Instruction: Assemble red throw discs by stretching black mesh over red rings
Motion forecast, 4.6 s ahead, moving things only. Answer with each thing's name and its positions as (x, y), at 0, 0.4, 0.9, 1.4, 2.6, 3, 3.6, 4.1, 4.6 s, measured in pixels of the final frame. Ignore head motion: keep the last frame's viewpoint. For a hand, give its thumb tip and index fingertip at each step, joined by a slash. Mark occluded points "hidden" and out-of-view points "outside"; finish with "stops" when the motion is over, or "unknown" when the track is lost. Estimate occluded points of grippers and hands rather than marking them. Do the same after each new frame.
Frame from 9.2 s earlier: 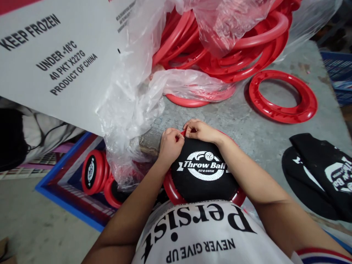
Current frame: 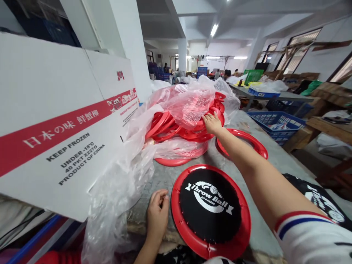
red ring with black Throw Ball mesh: (210, 209) (210, 209) (210, 209) (210, 209) (210, 209) (210, 209) (206, 206) (203, 249) outside
red plastic ring: (201, 121) (203, 110) (244, 113) (283, 133) (209, 203) (209, 203) (205, 206) (202, 246) outside
left hand: (165, 196)/(167, 193) (167, 195)/(169, 193) (166, 197)/(168, 194) (167, 197)/(167, 193) (167, 197)/(169, 194) (168, 197)/(169, 194) (179, 198)/(170, 184) (161, 244)/(148, 219) outside/(164, 245)
right hand: (207, 122)/(203, 116) (219, 103)/(217, 104) (268, 113)/(261, 111) (341, 173)/(331, 165) (214, 260)/(209, 228) outside/(206, 233) (231, 191)/(234, 187) (249, 243)/(240, 209) outside/(214, 254)

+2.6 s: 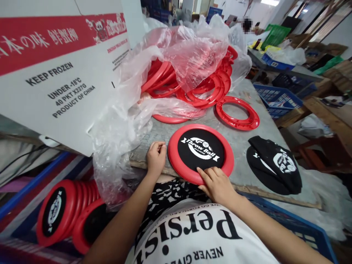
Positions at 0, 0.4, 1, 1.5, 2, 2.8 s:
red ring with black Throw Ball mesh: (200, 152) (200, 152) (197, 155) (193, 178) (198, 205) (196, 215)
red plastic ring: (200, 153) (200, 152) (196, 156) (191, 177) (194, 195) (197, 223)
left hand: (164, 146)/(165, 144) (164, 146)/(166, 144) (174, 148)/(166, 137) (158, 175)/(147, 160) (167, 190)/(165, 167) (169, 241)/(177, 212)
right hand: (198, 185)/(197, 168) (196, 187)/(195, 170) (219, 148)/(222, 146) (228, 173)/(225, 156) (216, 209)/(202, 175) (232, 244)/(208, 206)

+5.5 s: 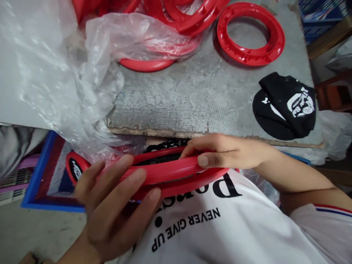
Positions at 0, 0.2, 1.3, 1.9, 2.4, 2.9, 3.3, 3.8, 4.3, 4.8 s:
red ring with black Throw Ball mesh: (171, 175) (175, 173) (180, 202) (180, 208) (181, 194) (183, 199) (182, 199) (187, 189) (187, 193) (189, 188)
red plastic ring: (169, 172) (173, 170) (178, 190) (177, 194) (180, 187) (182, 190) (181, 188) (187, 182) (186, 185) (188, 181)
right hand: (192, 163)/(182, 167) (187, 165)/(176, 159) (220, 192)/(214, 186) (216, 192)/(218, 197) (211, 185)/(217, 190) (219, 187)/(227, 190) (221, 188)/(228, 188) (217, 178)/(226, 177) (217, 182)/(224, 181) (217, 180)/(223, 179)

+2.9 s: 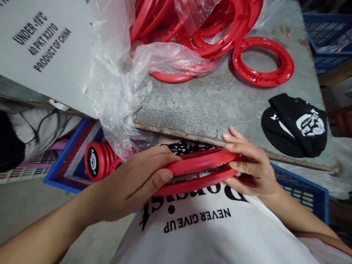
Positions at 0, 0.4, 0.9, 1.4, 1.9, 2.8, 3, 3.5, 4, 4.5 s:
red ring with black Throw Ball mesh: (194, 175) (192, 175) (197, 170) (197, 172) (198, 169) (199, 165) (199, 165) (194, 164) (190, 154) (193, 149)
red plastic ring: (194, 169) (192, 167) (197, 165) (197, 166) (198, 164) (199, 163) (198, 163) (194, 164) (190, 154) (193, 148)
left hand: (173, 172)/(183, 169) (169, 165)/(178, 165) (173, 167)/(184, 164) (177, 163)/(188, 163) (176, 166)/(186, 161) (179, 166)/(188, 167) (179, 166)/(189, 166) (184, 178)/(188, 163) (182, 164)/(189, 147) (184, 153)/(185, 138)
right hand: (223, 176)/(230, 172) (224, 177)/(231, 172) (221, 170)/(229, 166) (222, 172)/(228, 168) (222, 171)/(227, 165) (221, 169)/(234, 168) (222, 169)/(235, 167) (220, 165)/(229, 153) (204, 166)/(209, 143) (215, 145)/(222, 138)

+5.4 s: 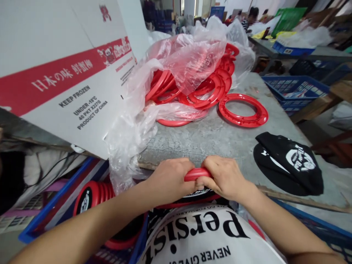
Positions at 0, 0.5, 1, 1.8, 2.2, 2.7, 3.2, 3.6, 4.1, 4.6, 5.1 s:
red ring with black Throw Ball mesh: (194, 186) (199, 183) (204, 186) (205, 185) (208, 190) (212, 194) (217, 186) (222, 186) (237, 188) (248, 194) (232, 200)
red plastic ring: (194, 185) (199, 181) (204, 183) (205, 184) (208, 189) (212, 193) (217, 186) (222, 186) (238, 187) (248, 193) (233, 198)
left hand: (203, 183)/(190, 181) (185, 179)/(185, 167) (197, 183)/(192, 173) (200, 196)/(208, 175) (204, 199)/(210, 179) (214, 203)/(215, 184) (221, 191)/(209, 184) (229, 194)/(216, 184) (250, 195)/(227, 183) (254, 197)/(239, 178) (227, 203)/(215, 191)
right hand: (195, 184)/(205, 174) (223, 169)/(226, 169) (238, 175)/(233, 174) (214, 189)/(221, 183) (216, 197)/(222, 185) (215, 203)/(226, 187) (218, 192)/(224, 177) (231, 188)/(227, 180) (254, 173)/(244, 176) (296, 163)/(275, 174) (261, 187)/(247, 173)

